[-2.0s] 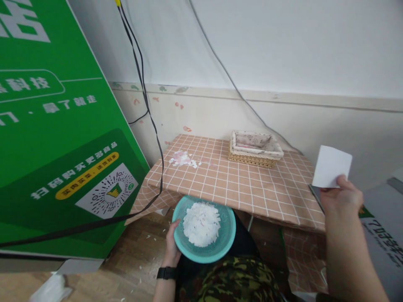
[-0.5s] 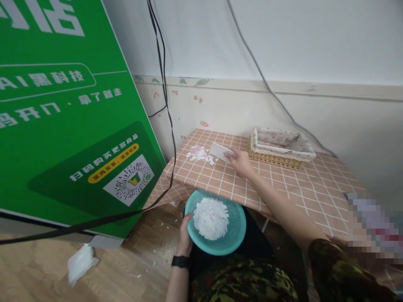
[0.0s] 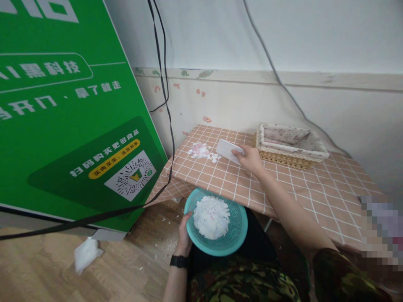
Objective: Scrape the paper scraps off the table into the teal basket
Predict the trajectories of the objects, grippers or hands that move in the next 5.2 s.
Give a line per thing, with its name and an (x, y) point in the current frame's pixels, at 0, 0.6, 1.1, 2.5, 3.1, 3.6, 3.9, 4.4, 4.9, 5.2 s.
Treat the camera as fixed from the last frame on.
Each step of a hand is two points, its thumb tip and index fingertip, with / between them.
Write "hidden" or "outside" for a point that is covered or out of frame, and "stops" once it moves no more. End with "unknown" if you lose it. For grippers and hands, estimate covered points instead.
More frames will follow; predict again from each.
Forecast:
white scraper card: (229, 152) (230, 155) (228, 159) (225, 152) (230, 156) (230, 161) stops
right hand: (235, 150)/(237, 153) (235, 154)/(237, 157) (234, 157)/(237, 161) (233, 152)/(232, 153) (236, 155)/(239, 158) (234, 158)/(237, 161) stops

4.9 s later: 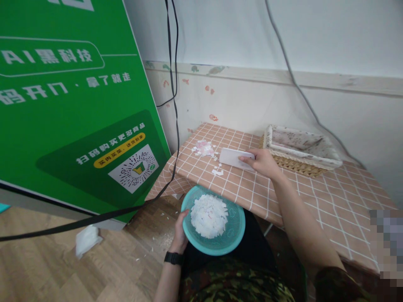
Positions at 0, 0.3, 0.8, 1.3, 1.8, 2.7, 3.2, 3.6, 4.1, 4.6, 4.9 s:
white scraper card: (237, 159) (236, 161) (236, 162) (232, 163) (227, 164) (233, 170) (234, 171) (227, 176) (223, 179) (237, 164) (244, 159)
left hand: (189, 211)/(193, 210) (189, 210)/(193, 209) (189, 210)/(192, 210) (189, 211)/(192, 210) (188, 210)/(192, 209) (183, 208)/(190, 206) stops
right hand: (242, 157)/(246, 162) (241, 159)/(245, 163) (240, 159)/(245, 164) (237, 163)/(243, 166) (233, 165)/(234, 167) (239, 168)/(237, 167) (241, 170)/(239, 168) (234, 174)/(232, 173) (229, 177)/(229, 178) (243, 162)/(243, 161) (249, 158)/(250, 157)

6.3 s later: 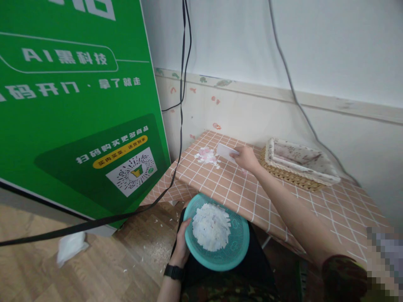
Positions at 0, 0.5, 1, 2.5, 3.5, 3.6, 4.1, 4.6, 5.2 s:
white scraper card: (228, 154) (227, 150) (234, 165) (231, 161) (238, 169) (241, 172) stops
right hand: (232, 154)/(233, 156) (234, 153)/(231, 152) (243, 166)/(239, 166) (239, 160)/(233, 161) (247, 171)/(242, 170) (250, 173)/(245, 173) (245, 176)/(242, 176) stops

